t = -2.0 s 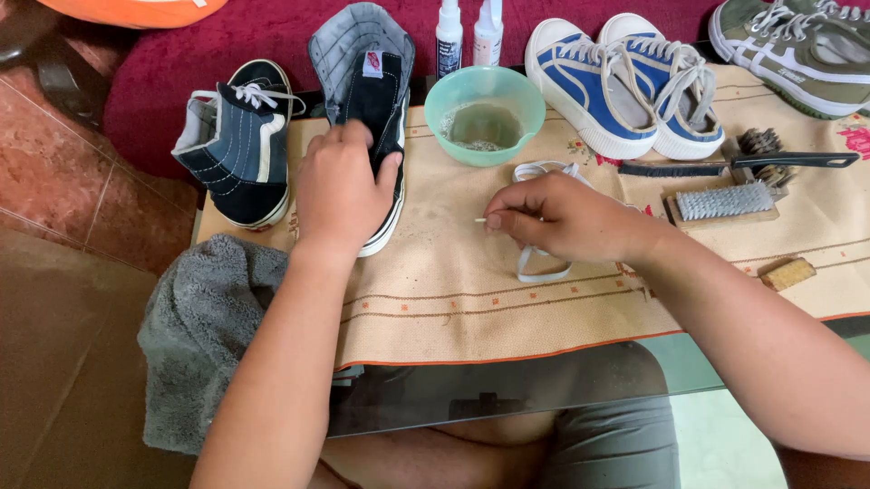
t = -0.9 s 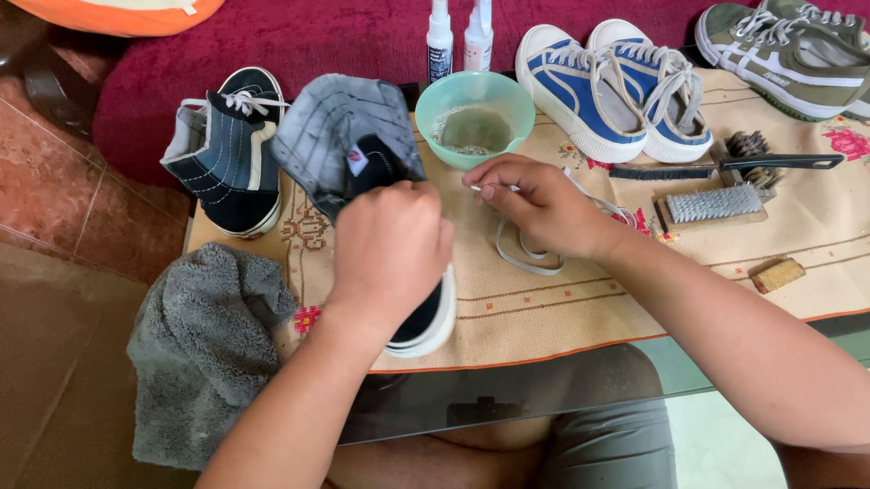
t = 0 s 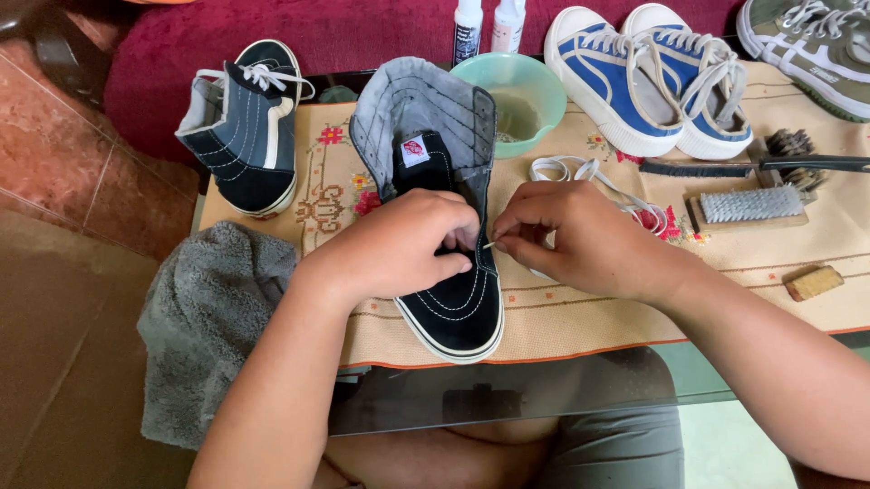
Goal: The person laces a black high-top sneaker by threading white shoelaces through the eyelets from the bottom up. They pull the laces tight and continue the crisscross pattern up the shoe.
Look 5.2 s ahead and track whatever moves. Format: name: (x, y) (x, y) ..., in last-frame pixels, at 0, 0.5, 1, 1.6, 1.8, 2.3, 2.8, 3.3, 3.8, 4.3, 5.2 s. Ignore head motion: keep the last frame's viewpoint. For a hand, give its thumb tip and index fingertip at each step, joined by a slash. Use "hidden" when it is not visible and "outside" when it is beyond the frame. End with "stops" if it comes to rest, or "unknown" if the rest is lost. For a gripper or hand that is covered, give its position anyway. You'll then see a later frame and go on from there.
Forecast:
black high-top sneaker: (435, 187) (437, 187) (438, 192) (435, 194) (434, 192) (436, 189) (433, 207) (421, 201) stops
white shoelace: (598, 179) (600, 180) (591, 179) (587, 181) (589, 184) (597, 202) (596, 207) (593, 208) (588, 210) stops
left hand: (462, 259)/(471, 252) (455, 261)/(464, 245) (468, 249)/(472, 239) (471, 246)/(473, 241) (470, 243)/(470, 240) (456, 245)/(453, 252) (420, 261)/(409, 269) (407, 267)/(393, 270) (411, 259)/(401, 278) (408, 272)/(402, 275) (394, 267)/(401, 272)
right hand: (505, 244)/(501, 244) (504, 237)/(502, 234) (504, 234)/(503, 233) (501, 239)/(493, 236) (494, 238)/(486, 234) (486, 236)/(455, 214) (474, 237)/(465, 225) (443, 232)/(428, 221) (439, 252)/(427, 242) (430, 256)/(422, 251) (430, 257)/(424, 249)

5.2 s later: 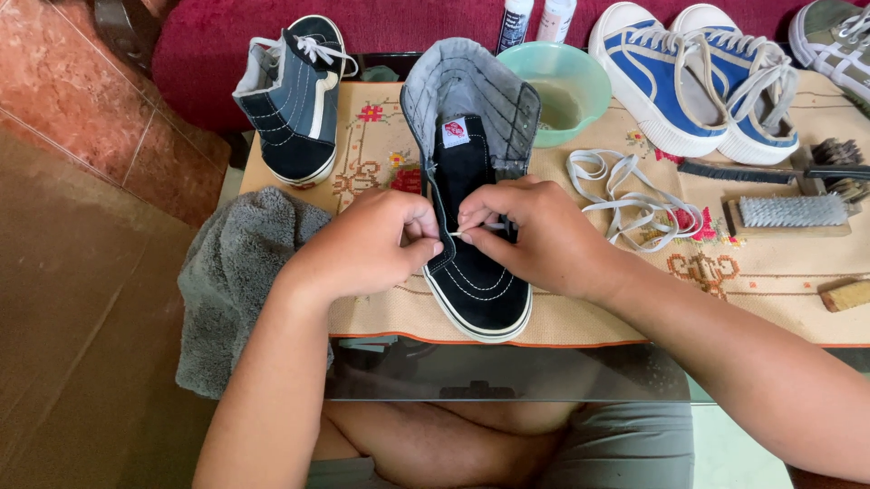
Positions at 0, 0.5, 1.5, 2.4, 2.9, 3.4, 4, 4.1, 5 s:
white shoelace: (625, 201) (626, 202) (625, 201) (630, 202) (627, 202) (474, 231) (481, 229) (479, 230) (488, 237)
left hand: (429, 243)/(435, 248) (435, 244)/(440, 247) (426, 243)/(429, 247) (433, 239)/(439, 237) (434, 238)/(434, 250) (350, 225)/(328, 246) (442, 240)/(450, 241) (424, 229)/(434, 236) (446, 248)/(450, 233)
right hand: (465, 235)/(460, 227) (466, 228)/(461, 225) (473, 229)/(467, 223) (461, 227)/(468, 234) (463, 241)/(461, 227) (501, 237)/(511, 225) (502, 235)/(502, 225) (502, 236)/(501, 224) (514, 207)/(553, 230)

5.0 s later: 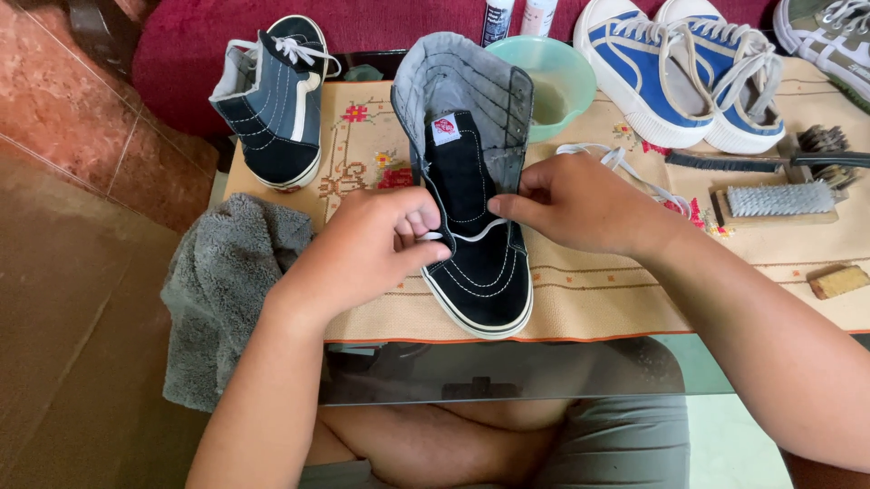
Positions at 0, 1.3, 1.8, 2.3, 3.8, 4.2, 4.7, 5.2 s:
white shoelace: (472, 236) (471, 227) (474, 239) (465, 221) (527, 213) (520, 222) (465, 220) (470, 220)
left hand: (430, 249)/(434, 233) (373, 222)/(360, 223) (445, 229)/(438, 218) (340, 194)/(327, 198) (406, 230)/(406, 240) (426, 229)/(424, 223) (410, 219)/(421, 220) (371, 210)/(366, 211)
right hand: (498, 204)/(539, 226) (520, 197)/(551, 218) (515, 201)/(544, 221) (520, 199)/(540, 218) outside/(867, 132) (590, 190)/(612, 200) (500, 197)/(536, 226) (525, 203)/(549, 229)

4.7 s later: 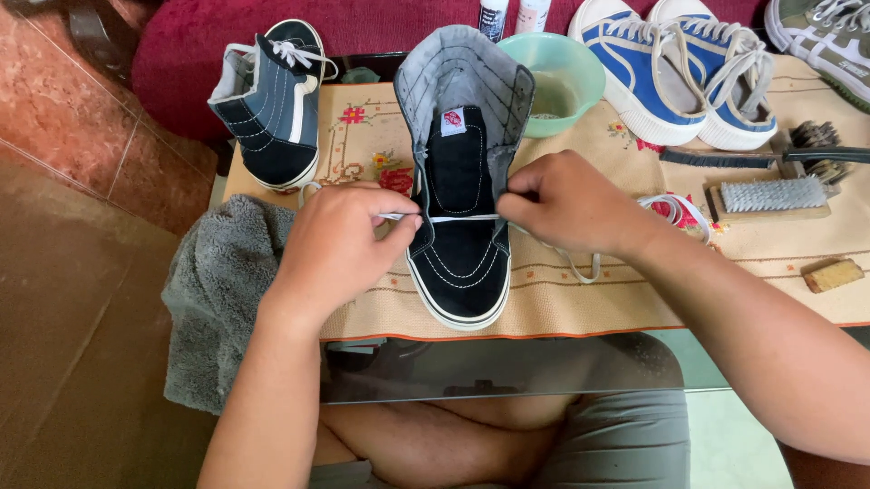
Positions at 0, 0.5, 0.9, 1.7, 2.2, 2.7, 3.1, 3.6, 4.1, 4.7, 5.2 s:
white shoelace: (462, 217) (468, 217) (465, 225) (468, 223) (467, 225) (467, 222) (468, 226) (497, 274) (514, 245) (517, 231) (497, 218)
left hand: (407, 216)/(419, 217) (369, 209)/(364, 210) (365, 216)/(363, 219) (399, 217)/(401, 236) (420, 222)/(427, 212) (395, 214)/(401, 222) (337, 200)/(330, 245) outside/(80, 334) (509, 360)/(505, 366) (480, 296)/(455, 316) (421, 227)/(422, 231)
right hand: (497, 195)/(533, 223) (522, 201)/(546, 225) (511, 203)/(525, 211) (525, 198)/(556, 232) (494, 201)/(515, 229) (521, 213)/(552, 243) (574, 203)/(611, 231) (843, 165)/(798, 195) (618, 236)/(564, 226) (563, 275)/(577, 284) (617, 233)/(601, 221)

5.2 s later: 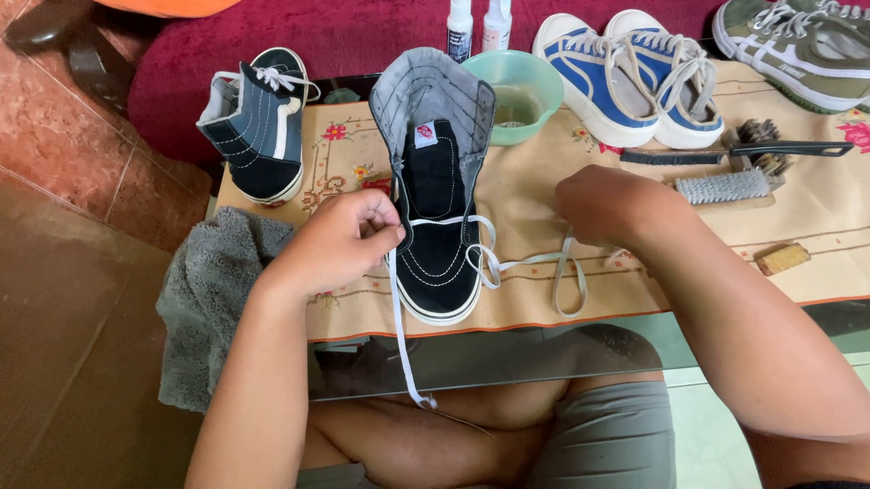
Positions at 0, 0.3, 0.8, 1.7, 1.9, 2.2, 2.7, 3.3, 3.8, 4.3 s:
white shoelace: (469, 221) (446, 220) (428, 224) (432, 224) (429, 224) (430, 225) (419, 221) (425, 222) (434, 215) (460, 220)
left hand: (397, 231)/(398, 235) (393, 228)/(398, 230) (384, 225)/(396, 220) (389, 221)/(401, 220) (395, 224)/(401, 219) (393, 225)/(398, 227) (378, 213)/(376, 224) (390, 218)/(382, 211) (404, 206)/(390, 215) (441, 226)/(416, 236)
right hand: (583, 231)/(569, 220) (596, 347)/(561, 345) (459, 216)/(476, 223) (475, 213)/(464, 198) (469, 212)/(438, 205) (455, 215)/(440, 218) (453, 246)/(452, 217) (465, 241)/(454, 219) (472, 208)/(459, 204) (502, 198)/(487, 200)

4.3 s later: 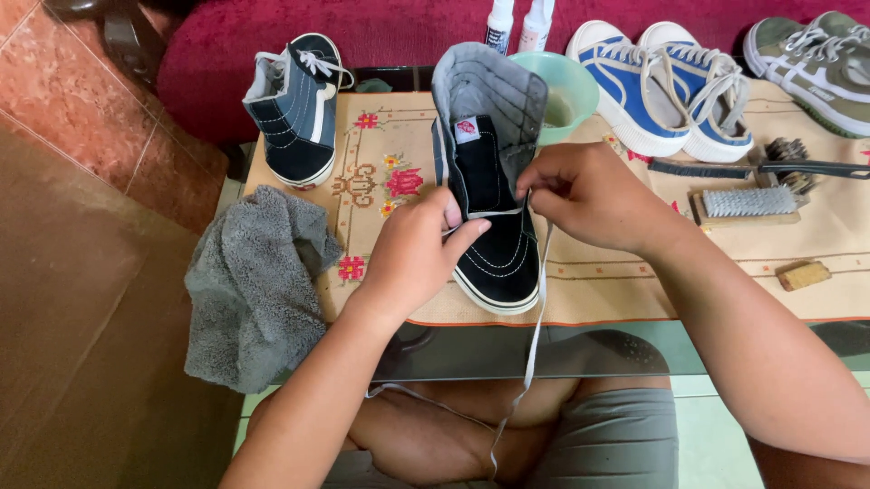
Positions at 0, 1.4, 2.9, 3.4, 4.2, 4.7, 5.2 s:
black high-top sneaker: (487, 179) (504, 174) (504, 174) (504, 174) (509, 170) (496, 143) (491, 154)
white shoelace: (495, 213) (567, 272) (582, 139) (637, 164) (539, 169) (597, 202) (630, 242)
left hand: (476, 217)/(450, 225) (570, 289)/(560, 275) (428, 157)/(425, 150) (647, 268)/(675, 208) (505, 175)/(518, 132) (544, 194)/(558, 173) (589, 233)/(598, 154)
right hand: (539, 194)/(522, 195) (591, 212)/(575, 190) (723, 24)/(726, 54) (687, 68)/(670, 69) (554, 209)/(551, 203) (801, 120)/(789, 133) (667, 169)/(649, 137)

